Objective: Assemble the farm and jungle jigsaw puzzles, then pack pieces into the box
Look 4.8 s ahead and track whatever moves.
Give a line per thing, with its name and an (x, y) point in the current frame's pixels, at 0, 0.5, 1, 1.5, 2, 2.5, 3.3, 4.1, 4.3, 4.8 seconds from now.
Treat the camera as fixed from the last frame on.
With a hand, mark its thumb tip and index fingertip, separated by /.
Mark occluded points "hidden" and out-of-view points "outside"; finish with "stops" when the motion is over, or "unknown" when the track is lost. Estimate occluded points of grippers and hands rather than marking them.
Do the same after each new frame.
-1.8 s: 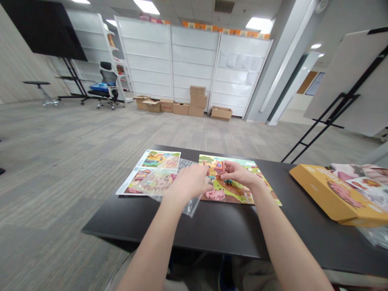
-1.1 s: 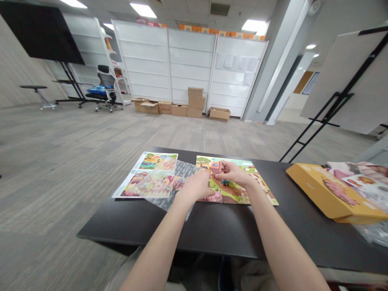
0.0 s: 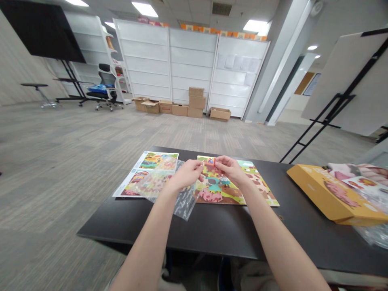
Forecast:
clear plastic bag: (167, 186) (166, 185) (177, 187) (176, 177) (177, 177) (176, 186) (178, 176) (178, 177) (179, 177) (178, 180)
pink and red puzzle piece: (210, 165) (210, 167) (190, 185) hidden hidden hidden hidden hidden hidden hidden
left hand: (203, 168)/(207, 173) (189, 187)/(190, 184) (186, 169)/(187, 169) (170, 153)/(171, 151) (171, 156)/(173, 154) (184, 168)/(186, 167) (171, 154)/(173, 150) (174, 157)/(175, 153) (175, 158)/(177, 155) (179, 162)/(182, 159)
right hand: (214, 165)/(215, 163) (213, 167)/(215, 165) (195, 181)/(193, 177) (204, 186)/(205, 179) (204, 183)/(209, 178) (201, 173)/(201, 172) (211, 208)/(208, 192) (212, 199)/(215, 195) (211, 196)/(215, 195) (208, 187)/(209, 190)

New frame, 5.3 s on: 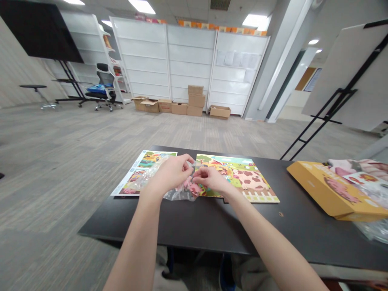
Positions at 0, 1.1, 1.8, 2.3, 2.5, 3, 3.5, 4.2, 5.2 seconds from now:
clear plastic bag: (176, 188) (169, 182) stops
green and brown puzzle piece: hidden (234, 195) (240, 194) (239, 194) (239, 194) (240, 193) (241, 192) (243, 192) (233, 181)
left hand: (190, 169)/(194, 166) (223, 186)/(222, 180) (232, 203)/(228, 193) (232, 199)/(230, 195) (235, 203)/(233, 193) (239, 201)/(233, 191) (239, 200)/(234, 194) (235, 201)/(236, 190) (231, 186)/(233, 168)
right hand: (191, 179)/(196, 179) (241, 183)/(236, 179) (240, 191)/(238, 186) (241, 194)/(238, 186) (242, 194)/(237, 187) (242, 200)/(236, 187) (243, 200)/(239, 190) (243, 192)/(243, 191) (237, 180)/(234, 175)

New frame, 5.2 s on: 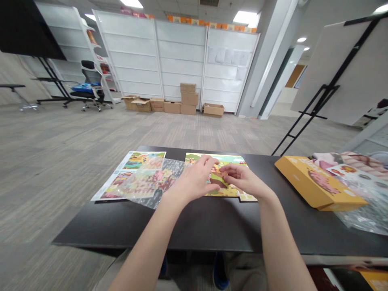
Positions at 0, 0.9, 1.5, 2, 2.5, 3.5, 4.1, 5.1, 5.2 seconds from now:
green and brown puzzle piece: (219, 179) (182, 185) hidden hidden hidden hidden hidden hidden hidden
teal and green puzzle piece: (214, 178) (214, 178) (214, 178) (217, 181) (219, 180) (217, 182) (216, 186) (217, 174) (218, 174)
orange and brown puzzle piece: hidden (212, 170) (212, 170) hidden hidden hidden (213, 174) (219, 165) (220, 163)
left hand: (216, 185)/(218, 166) (176, 169)/(178, 167) (197, 178)/(194, 171) (218, 188)/(214, 181) (215, 182)/(216, 179) (213, 181)/(214, 173) (211, 182)/(215, 173) (219, 166)/(216, 163) (219, 166)/(216, 163)
right hand: (222, 178)/(220, 173) (184, 181)/(177, 175) (223, 183)/(222, 178) (226, 188)/(226, 184) (227, 188)/(227, 184) (226, 189)/(223, 181) (226, 190)/(223, 182) (218, 177)/(226, 183) (220, 176)/(228, 182)

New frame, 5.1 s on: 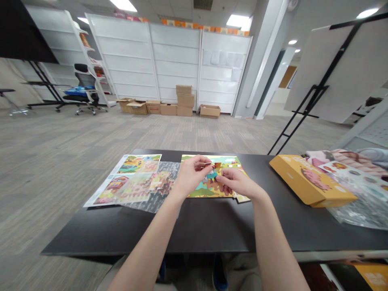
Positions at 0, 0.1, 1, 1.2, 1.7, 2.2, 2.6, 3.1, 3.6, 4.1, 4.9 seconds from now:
teal and green puzzle piece: (212, 175) (213, 175) (213, 173) (215, 172) (213, 167) (206, 174) (186, 182) hidden hidden hidden hidden
orange and brown puzzle piece: (213, 166) (215, 164) (211, 160) (204, 155) (211, 168) (205, 177) (186, 189) hidden hidden hidden hidden
left hand: (214, 167)/(211, 164) (214, 167)/(211, 164) (210, 163)/(209, 161) (204, 158)/(202, 157) (214, 173)/(211, 165) (185, 187)/(181, 176) (176, 177)/(180, 171) (188, 180)/(189, 171) (239, 206)/(242, 190) (240, 196)/(238, 193) (239, 205)/(236, 194)
right hand: (213, 178)/(222, 184) (215, 177)/(223, 183) (215, 175)/(219, 179) (217, 173)/(223, 177) (215, 171)/(215, 171) (211, 174)/(215, 170) (189, 183)/(193, 180) (232, 176)/(231, 172) (246, 180)/(246, 179) (243, 194)/(240, 187) (250, 199)/(248, 187)

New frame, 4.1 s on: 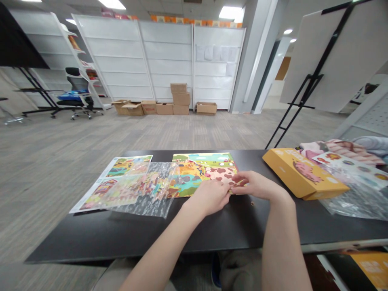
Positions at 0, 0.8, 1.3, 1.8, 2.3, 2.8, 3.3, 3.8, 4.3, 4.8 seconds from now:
fence pattern puzzle piece: (236, 191) (237, 193) (239, 194) (237, 193) (236, 193) (233, 194) (215, 191) (214, 194) (187, 181) (167, 185)
left hand: (229, 194)/(228, 191) (229, 202)/(226, 191) (227, 200)/(228, 190) (226, 198)/(226, 187) (225, 201)/(222, 186) (230, 205)/(229, 186) (195, 189)/(198, 174) (163, 187)/(165, 186) (160, 177)/(163, 176) (157, 176)/(161, 172)
right hand: (232, 191)/(231, 184) (241, 195)/(239, 183) (244, 196)/(240, 186) (242, 197)/(239, 185) (244, 196)/(235, 187) (236, 192)/(237, 188) (217, 188)/(215, 184) (221, 195)/(217, 190) (193, 178)/(192, 177) (170, 182)/(167, 179)

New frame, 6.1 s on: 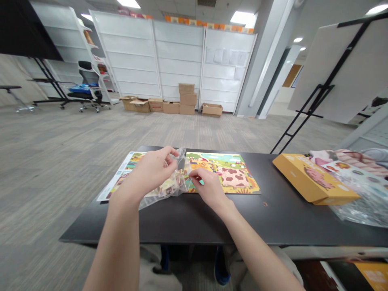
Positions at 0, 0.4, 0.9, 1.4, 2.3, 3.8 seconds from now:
clear plastic bag: (162, 185) (161, 180) (160, 165) (167, 182) (163, 179) (163, 179)
left hand: (175, 162)/(178, 159) (162, 157)/(167, 149) (149, 139)/(152, 131) (181, 168)/(179, 163) (219, 185)/(217, 179) (218, 186)/(220, 180)
right hand: (193, 178)/(189, 179) (194, 176)/(193, 176) (191, 181)/(191, 184) (223, 180)/(221, 176) (236, 186)/(235, 184) (232, 193)/(227, 184)

